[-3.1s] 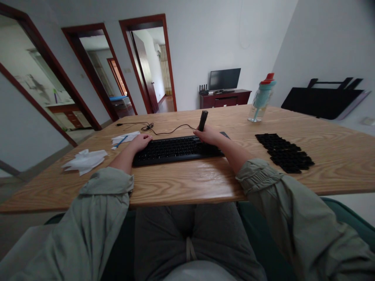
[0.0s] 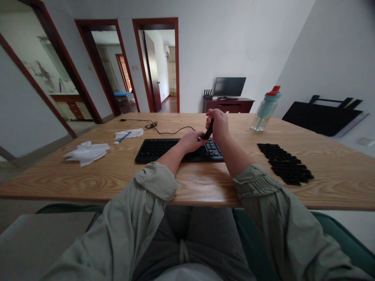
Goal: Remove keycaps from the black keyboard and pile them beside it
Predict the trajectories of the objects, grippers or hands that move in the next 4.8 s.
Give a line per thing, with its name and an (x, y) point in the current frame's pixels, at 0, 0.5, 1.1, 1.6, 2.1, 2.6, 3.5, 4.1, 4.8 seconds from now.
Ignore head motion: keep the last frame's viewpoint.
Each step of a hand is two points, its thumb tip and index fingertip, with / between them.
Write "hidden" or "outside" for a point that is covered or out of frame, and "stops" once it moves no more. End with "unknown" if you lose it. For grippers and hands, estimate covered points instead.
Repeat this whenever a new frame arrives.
black keycap puller: (209, 130) (204, 131) (204, 131) (204, 132) (208, 130) (208, 127) (206, 126) (205, 126) (180, 109)
left hand: (208, 141)/(205, 141) (207, 141)/(204, 138) (208, 140)/(204, 136) (207, 140)/(205, 138) (208, 137)/(205, 137) (209, 135)/(207, 135) (207, 134)/(204, 136) (206, 134)/(205, 136) (185, 113)/(185, 120)
right hand: (210, 109)/(209, 116) (199, 115)/(201, 121) (206, 109)/(205, 121) (205, 108)/(206, 121) (207, 141)/(206, 141) (207, 143)/(203, 144) (205, 147)/(203, 144) (204, 147)/(201, 144) (213, 136)/(212, 132)

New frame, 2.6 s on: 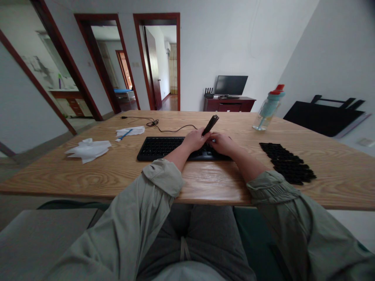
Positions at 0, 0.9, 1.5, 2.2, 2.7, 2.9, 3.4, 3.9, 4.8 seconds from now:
black keycap puller: (210, 126) (208, 124) (207, 125) (183, 107) (172, 114) (177, 113) (161, 116) (115, 147) (137, 110)
black keycap: hidden hidden hidden (214, 131) (211, 136) (210, 138) (207, 143) (175, 178) (184, 175)
left hand: (211, 133)/(209, 133) (210, 132)/(206, 134) (209, 132)/(207, 134) (188, 111)/(187, 118) (177, 117)/(175, 125) (181, 118)/(179, 124) (164, 121)/(160, 124) (122, 154)/(115, 154) (141, 116)/(141, 122)
right hand: (209, 142)/(205, 142) (207, 146)/(205, 143) (206, 145)/(203, 142) (215, 135)/(214, 130) (219, 136)/(214, 137) (220, 137)/(214, 137) (204, 146)/(200, 143) (173, 183)/(167, 180) (184, 180)/(182, 176)

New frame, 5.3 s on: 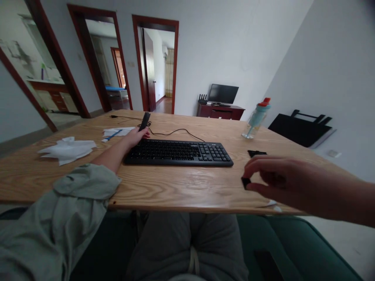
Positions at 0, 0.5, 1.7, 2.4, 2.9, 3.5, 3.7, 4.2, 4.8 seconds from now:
black keycap puller: (144, 123) (144, 125) (149, 126) (210, 138) (225, 133) (222, 136) (229, 133) (250, 126) (254, 126)
black keycap: (246, 182) (300, 194) hidden (293, 192) stops
left hand: (150, 126)/(149, 133) (149, 129)/(146, 135) (154, 132)/(151, 139) (209, 149)/(208, 141) (150, 131)/(148, 134) (152, 137)/(149, 139) (152, 137)/(150, 139) (152, 138)/(149, 139) (183, 144)/(182, 142)
right hand: (244, 189)/(243, 184) (304, 193)/(304, 195) (233, 151)/(230, 150) (203, 135)/(199, 136) (221, 127)/(220, 140) (215, 131)/(219, 142) unknown

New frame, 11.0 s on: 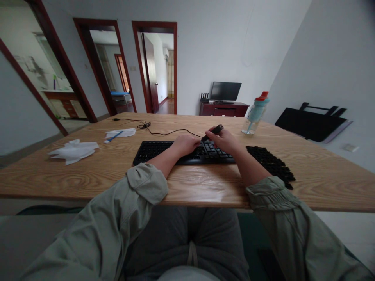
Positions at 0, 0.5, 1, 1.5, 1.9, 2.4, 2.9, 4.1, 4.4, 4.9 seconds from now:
left hand: (200, 144)/(198, 146) (201, 145)/(199, 147) (202, 146)/(199, 146) (201, 145)/(199, 146) (201, 146)/(197, 147) (201, 144)/(197, 146) (201, 145)/(198, 147) (199, 143)/(197, 142) (207, 141)/(205, 137) (205, 135)/(203, 135)
right hand: (206, 132)/(207, 137) (205, 133)/(206, 136) (208, 129)/(208, 133) (210, 129)/(210, 138) (209, 130)/(209, 137) (210, 131)/(210, 138) (209, 131)/(210, 137) (208, 135)/(207, 135) (207, 136)/(205, 134) (205, 144)/(203, 144)

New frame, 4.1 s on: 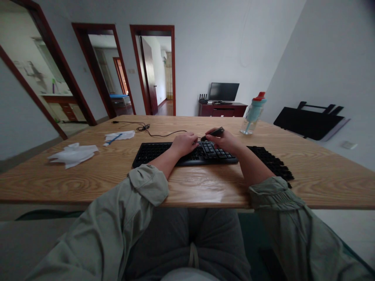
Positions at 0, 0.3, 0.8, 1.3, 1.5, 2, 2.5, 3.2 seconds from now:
black keycap puller: (213, 134) (212, 133) (207, 130) (206, 130) (206, 130) (189, 119) stops
left hand: (198, 144)/(196, 143) (206, 142)/(204, 137) (204, 136)/(202, 136) (204, 136)/(201, 136) (204, 136)/(202, 136) (192, 125)/(190, 130) (194, 125)/(192, 130) (193, 128)/(192, 130)
right hand: (207, 136)/(206, 136) (206, 137)/(204, 135) (204, 145)/(202, 145) (201, 143)/(200, 143) (201, 143)/(200, 143) (199, 145)/(199, 145) (198, 139)/(196, 139) (197, 140)/(196, 140)

